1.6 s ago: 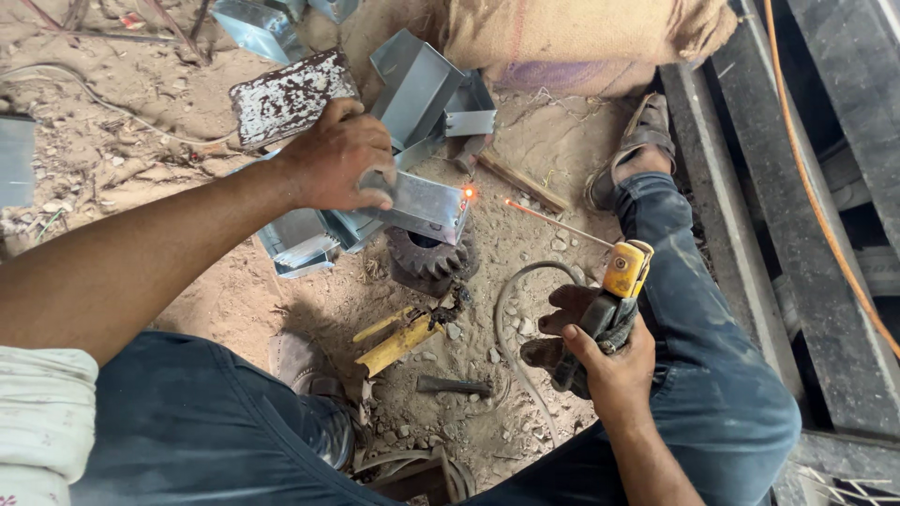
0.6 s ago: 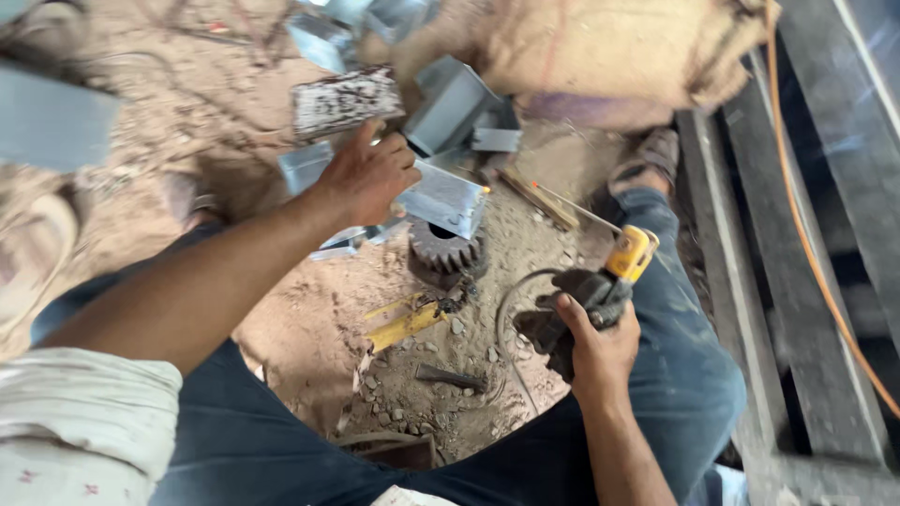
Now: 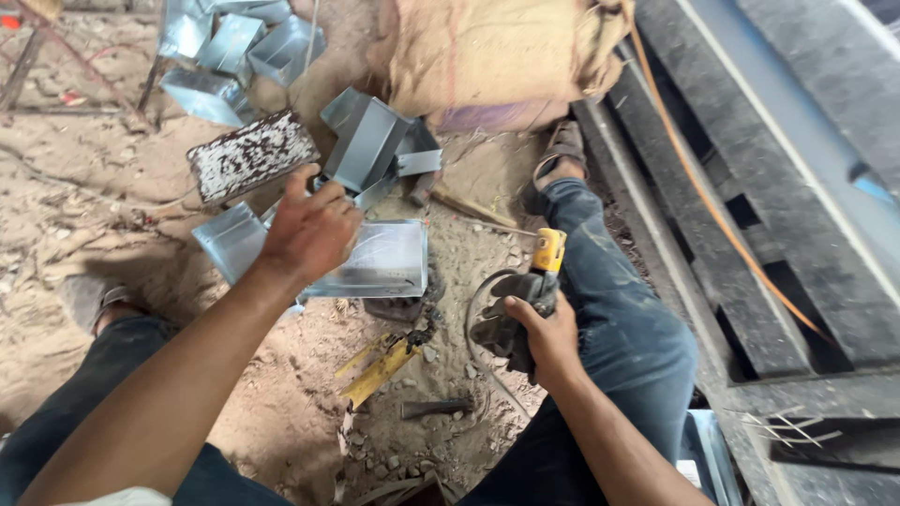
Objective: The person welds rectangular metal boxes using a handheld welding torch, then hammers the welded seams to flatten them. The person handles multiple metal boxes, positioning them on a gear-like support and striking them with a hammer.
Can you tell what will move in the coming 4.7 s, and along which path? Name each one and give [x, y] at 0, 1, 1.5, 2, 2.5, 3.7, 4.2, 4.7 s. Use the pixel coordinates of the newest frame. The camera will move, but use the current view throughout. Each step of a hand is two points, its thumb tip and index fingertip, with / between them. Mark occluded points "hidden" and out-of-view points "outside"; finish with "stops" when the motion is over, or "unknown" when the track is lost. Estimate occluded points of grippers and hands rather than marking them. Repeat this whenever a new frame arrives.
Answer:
galvanized metal box: [368, 260] [325, 249] [331, 228] [366, 222] [376, 242] [409, 250] stops
yellow welding electrode holder wrapped in a dark glove: [534, 288] [619, 145] [579, 208] [563, 203] [542, 209] [535, 193] stops
left hand: [353, 221]/[350, 226] [297, 236]/[281, 235] [299, 209]/[285, 209] [318, 208]/[310, 221] [344, 225]/[333, 230] outside [204, 456]/[181, 459] [166, 365]/[137, 368]
right hand: [510, 300]/[521, 286] [612, 181]/[644, 143] [568, 242]/[600, 218] [558, 233]/[579, 203] [550, 205]/[553, 181] [540, 337]/[513, 301] [516, 261]/[506, 241] [499, 146]/[493, 135]

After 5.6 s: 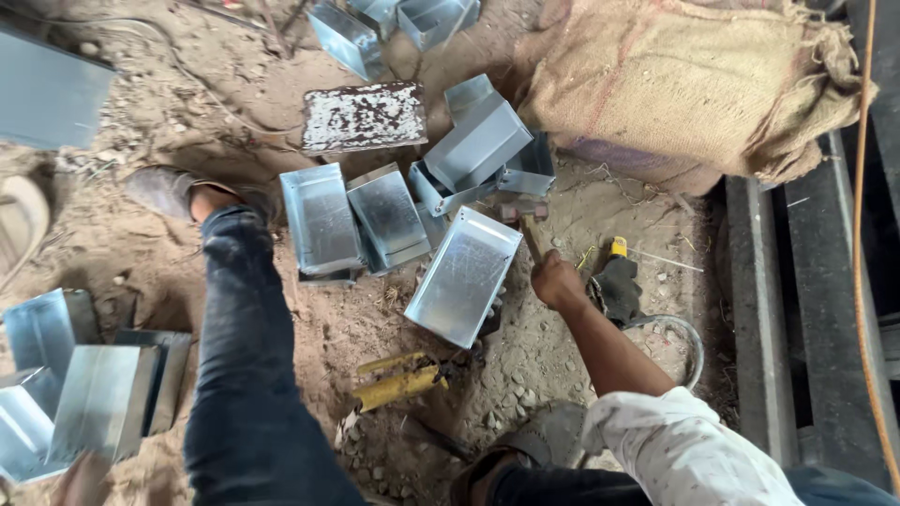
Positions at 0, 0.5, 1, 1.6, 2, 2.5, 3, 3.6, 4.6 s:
galvanized metal box: [463, 275] [463, 275] [463, 275] [463, 275] [463, 275] [463, 275] [463, 275] [463, 275] [426, 275]
wooden-handled hammer: [532, 242] [534, 284] [510, 351] stops
left hand: [210, 381]/[151, 364] [372, 346]/[343, 310] [361, 348]/[340, 320] [375, 358]/[360, 332] [372, 356]/[358, 328] [364, 361]/[350, 333] [369, 358]/[350, 332] [391, 295]/[383, 288] [392, 271]/[388, 268]
right hand: [534, 266]/[547, 261] [541, 315]/[556, 309] [516, 286]/[526, 253] outside/[482, 488] outside/[481, 494] [577, 422]/[511, 336] [593, 406]/[535, 314] [574, 407]/[514, 319] [569, 404]/[523, 319]

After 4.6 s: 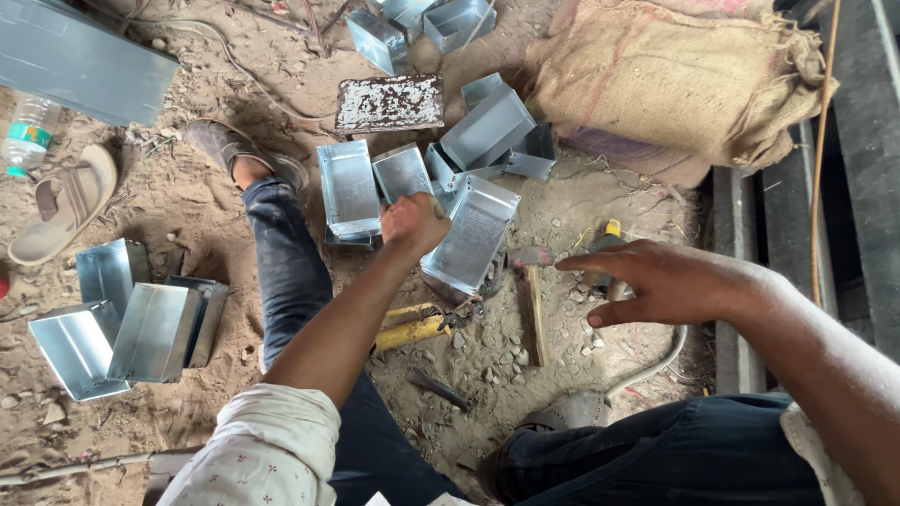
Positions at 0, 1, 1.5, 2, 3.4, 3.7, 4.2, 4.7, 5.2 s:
galvanized metal box: [470, 233] [473, 232] [474, 232] [474, 229] [139, 290] [188, 316] [202, 320] stops
galvanized metal box: [153, 332] [153, 332] [153, 332] [153, 332] [153, 332] [153, 332] [153, 332] [7, 325] [67, 279]
left hand: [443, 223]/[440, 222] [452, 227]/[442, 227] [447, 228]/[439, 226] [454, 225]/[437, 226] [98, 278]/[104, 296] [146, 302]/[153, 306] [116, 286]/[128, 294] [174, 292]/[135, 277] [145, 297]/[137, 296]
right hand: [582, 326]/[554, 262] [580, 316]/[549, 257] [575, 320]/[544, 261] [575, 305]/[547, 250] [605, 314]/[575, 250] [604, 302]/[578, 246] [604, 301]/[581, 246] [621, 313]/[598, 260] [658, 344]/[631, 296]

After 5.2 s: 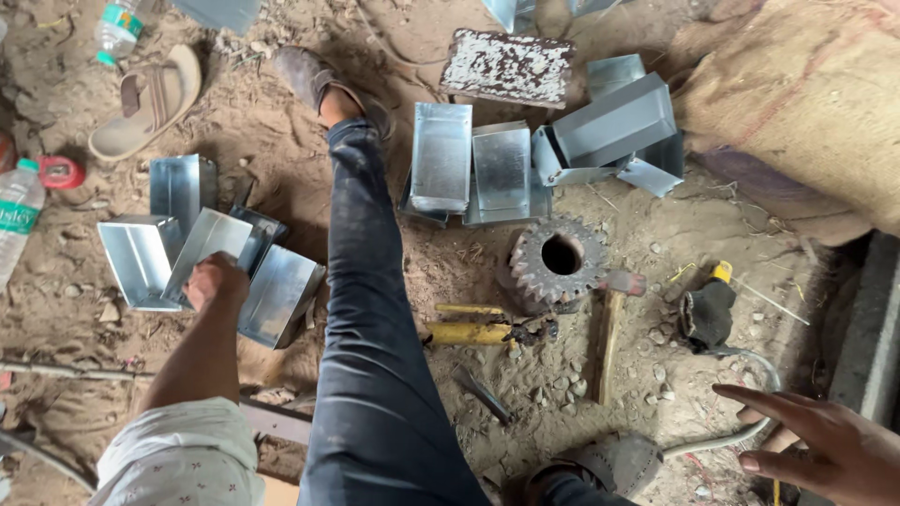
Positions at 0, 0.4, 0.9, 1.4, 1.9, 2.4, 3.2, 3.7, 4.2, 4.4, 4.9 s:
galvanized metal box: [207, 253] [203, 254] [244, 246] [503, 281] [537, 313] [542, 301] [544, 296] [556, 285] [550, 293] [549, 302] [534, 373]
wooden-handled hammer: [612, 335] [612, 335] [612, 335] [612, 335] [612, 335] [592, 378] [725, 348] [653, 349] [649, 352] [668, 321] [678, 238]
left hand: [231, 265]/[224, 262] [227, 268]/[221, 267] [232, 255]/[232, 255] [458, 256]/[461, 251] [527, 282]/[525, 283] [551, 284]/[532, 282] [561, 279]/[545, 281] [568, 271]/[550, 277] [567, 271]/[549, 278] [558, 271]/[555, 269] outside
right hand: [742, 453]/[715, 389] [742, 438]/[713, 375] [738, 431]/[718, 368] [718, 447]/[695, 377] [684, 450]/[668, 391] [590, 390]/[606, 389] [706, 359]/[711, 376] [635, 371]/[662, 374] [623, 361]/[650, 376] [644, 318]/[659, 346] [696, 177]/[693, 196]

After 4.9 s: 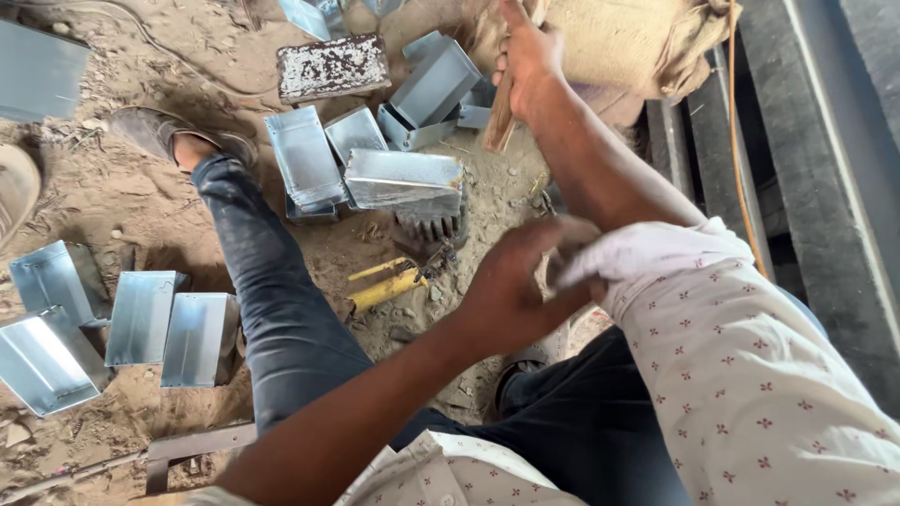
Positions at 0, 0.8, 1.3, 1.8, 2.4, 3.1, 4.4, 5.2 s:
galvanized metal box: [404, 181] [404, 181] [404, 181] [404, 181] [423, 125] [427, 128] [417, 124] [436, 73]
wooden-handled hammer: [515, 70] [518, 81] [514, 84] [558, 32] [545, 82] [517, 111] [529, 127] [546, 184]
left hand: [611, 306]/[609, 241] [535, 272]/[524, 264] [544, 335]/[608, 337] [724, 473]/[825, 452] [439, 185]/[420, 124] [439, 188]/[421, 127] [430, 190]/[411, 133] [443, 159]/[400, 121]
right hand: outside/[510, 24] [510, 20]/[521, 55] [497, 32]/[524, 61] [533, 50]/[572, 43] [536, 146]/[559, 144] [509, 164]/[526, 167] [514, 170]/[535, 178] [530, 218]/[552, 223]

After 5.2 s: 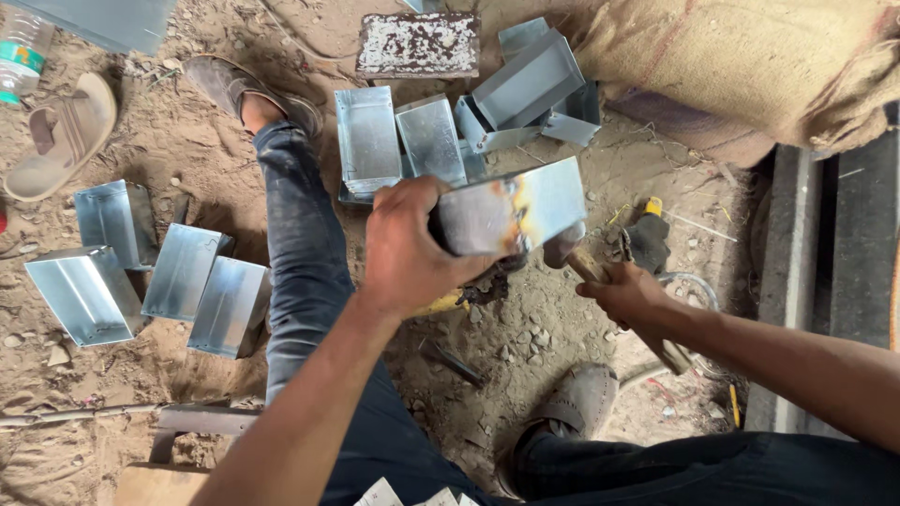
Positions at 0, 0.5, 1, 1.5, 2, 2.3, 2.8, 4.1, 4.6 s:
galvanized metal box: [509, 209] [482, 184] [483, 195] [484, 195] [482, 197] [482, 198] [487, 196] [506, 152] [504, 154]
wooden-handled hammer: [605, 285] [633, 200] [599, 210] [602, 210] [585, 212] [599, 195] [621, 199] [612, 197] [605, 211]
left hand: [496, 251]/[458, 199] [488, 231]/[480, 158] [488, 235]/[481, 169] [489, 234]/[482, 169] [488, 240]/[482, 173] [486, 240]/[481, 178] [499, 229]/[490, 181] [537, 211]/[531, 192] [538, 210]/[530, 193]
right hand: [577, 290]/[599, 301] [618, 202]/[620, 233] [579, 212]/[600, 241] [580, 217]/[593, 227] [570, 210]/[594, 233] [579, 201]/[595, 227] [604, 199]/[615, 235] [592, 215]/[616, 232] [584, 225]/[613, 253]

